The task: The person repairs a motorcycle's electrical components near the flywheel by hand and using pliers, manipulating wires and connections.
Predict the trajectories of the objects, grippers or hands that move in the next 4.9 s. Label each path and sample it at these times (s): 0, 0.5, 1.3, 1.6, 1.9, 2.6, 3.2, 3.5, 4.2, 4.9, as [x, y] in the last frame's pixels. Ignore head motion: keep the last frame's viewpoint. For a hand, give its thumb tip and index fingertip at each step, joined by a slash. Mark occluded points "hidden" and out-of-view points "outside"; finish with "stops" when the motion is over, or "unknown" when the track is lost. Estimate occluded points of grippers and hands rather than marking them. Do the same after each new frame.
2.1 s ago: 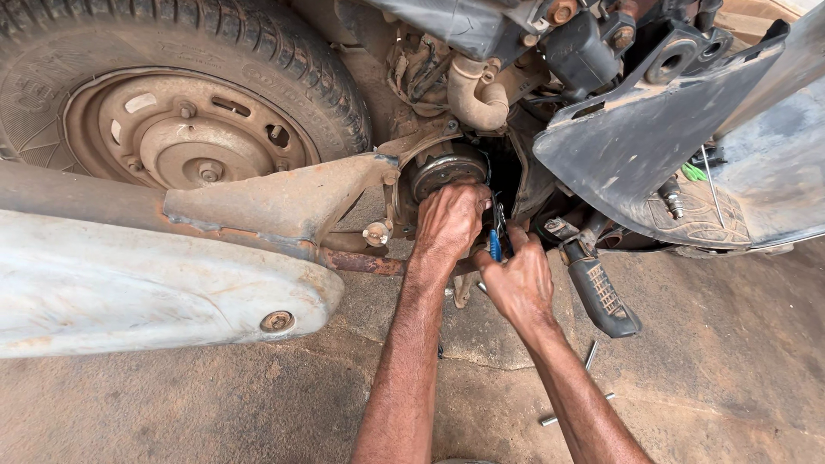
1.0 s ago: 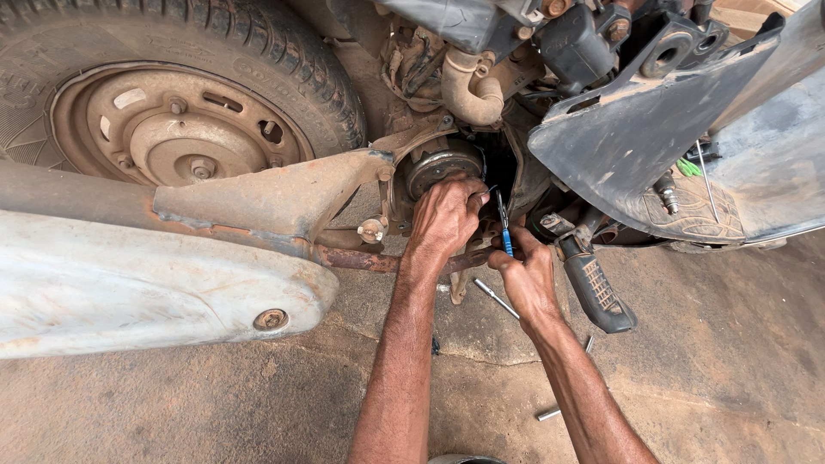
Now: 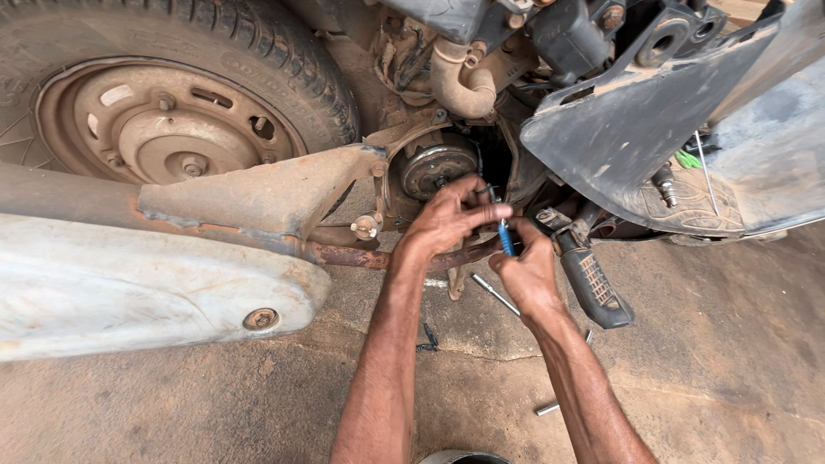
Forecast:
blue-handled pliers: [504, 235] [503, 228] [523, 318] [500, 396] [483, 389] stops
left hand: [509, 215]/[489, 204] [506, 203]/[475, 210] [493, 212]/[482, 193] [459, 207]/[463, 196] [454, 220]/[453, 207] [446, 212]/[444, 200] [454, 197]/[462, 204] [453, 195]/[460, 204] [457, 204]/[461, 203] [450, 207]/[453, 203]
right hand: [499, 270]/[508, 222] [494, 258]/[494, 226] [501, 322]/[491, 302] [490, 373]/[499, 361] [479, 241]/[481, 216] [472, 211]/[466, 199] [474, 205]/[462, 195] [472, 204]/[466, 192] [470, 203]/[467, 195] [471, 199]/[466, 203]

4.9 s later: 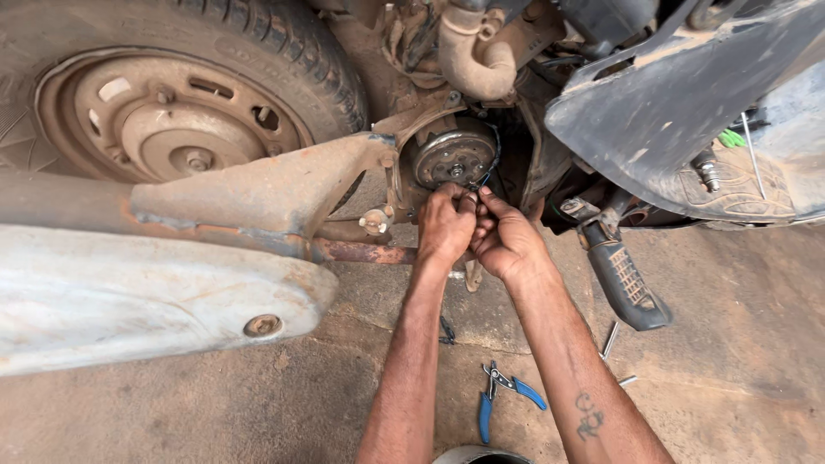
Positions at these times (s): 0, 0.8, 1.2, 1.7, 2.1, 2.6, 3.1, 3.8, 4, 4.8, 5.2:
left hand: [463, 200]/[466, 195] [477, 198]/[479, 207] [473, 198]/[477, 206] [455, 209]/[463, 188] [468, 204]/[468, 198] [468, 197]/[468, 188] [468, 192]/[472, 194] [485, 196]/[480, 192] [468, 194]/[469, 191] stops

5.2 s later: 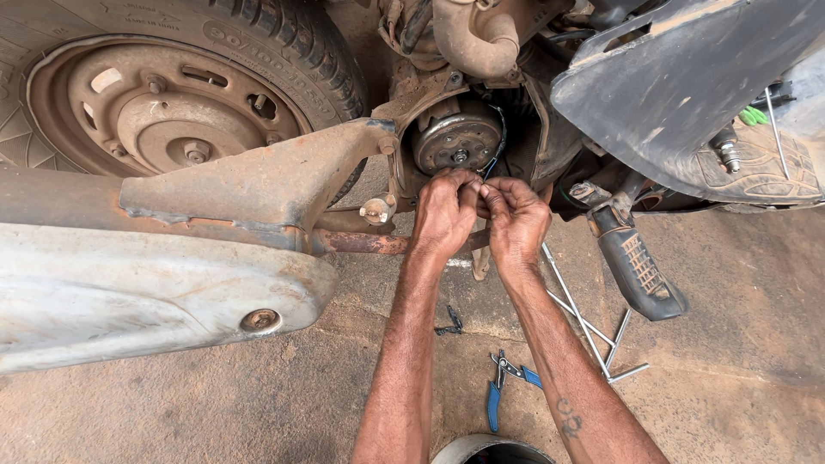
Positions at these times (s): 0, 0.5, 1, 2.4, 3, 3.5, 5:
left hand: [471, 183]/[476, 177] [476, 177]/[470, 180] [472, 182]/[479, 190] [475, 188]/[477, 196] [470, 182]/[477, 193] [472, 178]/[477, 189] [477, 194]/[479, 180]

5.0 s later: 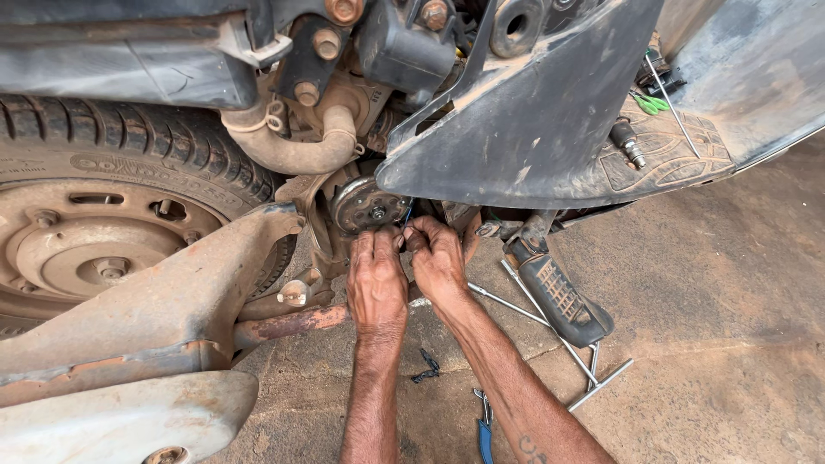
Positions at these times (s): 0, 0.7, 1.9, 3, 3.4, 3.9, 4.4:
left hand: [391, 245]/[389, 230] [394, 235]/[401, 243] [394, 239]/[392, 231] [389, 240]/[390, 231] [396, 246]/[402, 244] [400, 250]/[403, 240] [397, 246]/[394, 241]
right hand: [409, 233]/[403, 237] [411, 243]/[403, 229] [411, 240]/[405, 235] [416, 245]/[409, 235] [421, 251]/[409, 235] [417, 249]/[409, 236] [427, 255]/[418, 239]

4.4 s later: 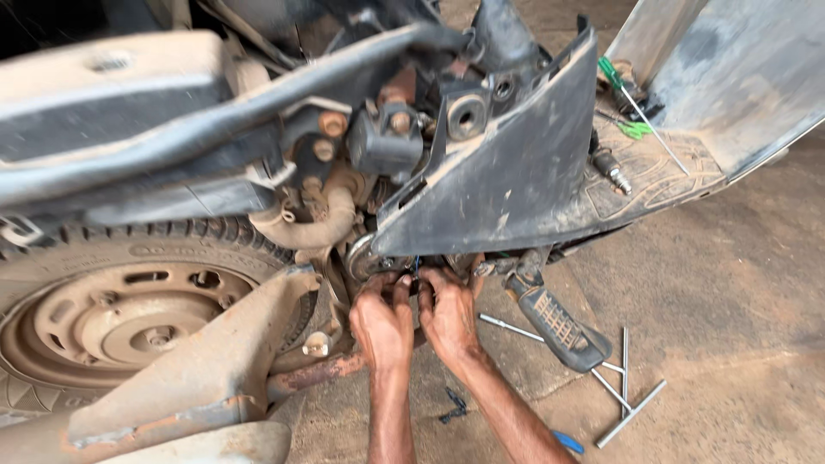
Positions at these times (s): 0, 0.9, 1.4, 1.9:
left hand: [402, 282]/[399, 278] [443, 282]/[433, 245] [422, 298]/[421, 269] [427, 299]/[427, 261]
right hand: [431, 288]/[421, 273] [455, 317]/[459, 294] [455, 322]/[454, 294] [454, 304]/[442, 274]

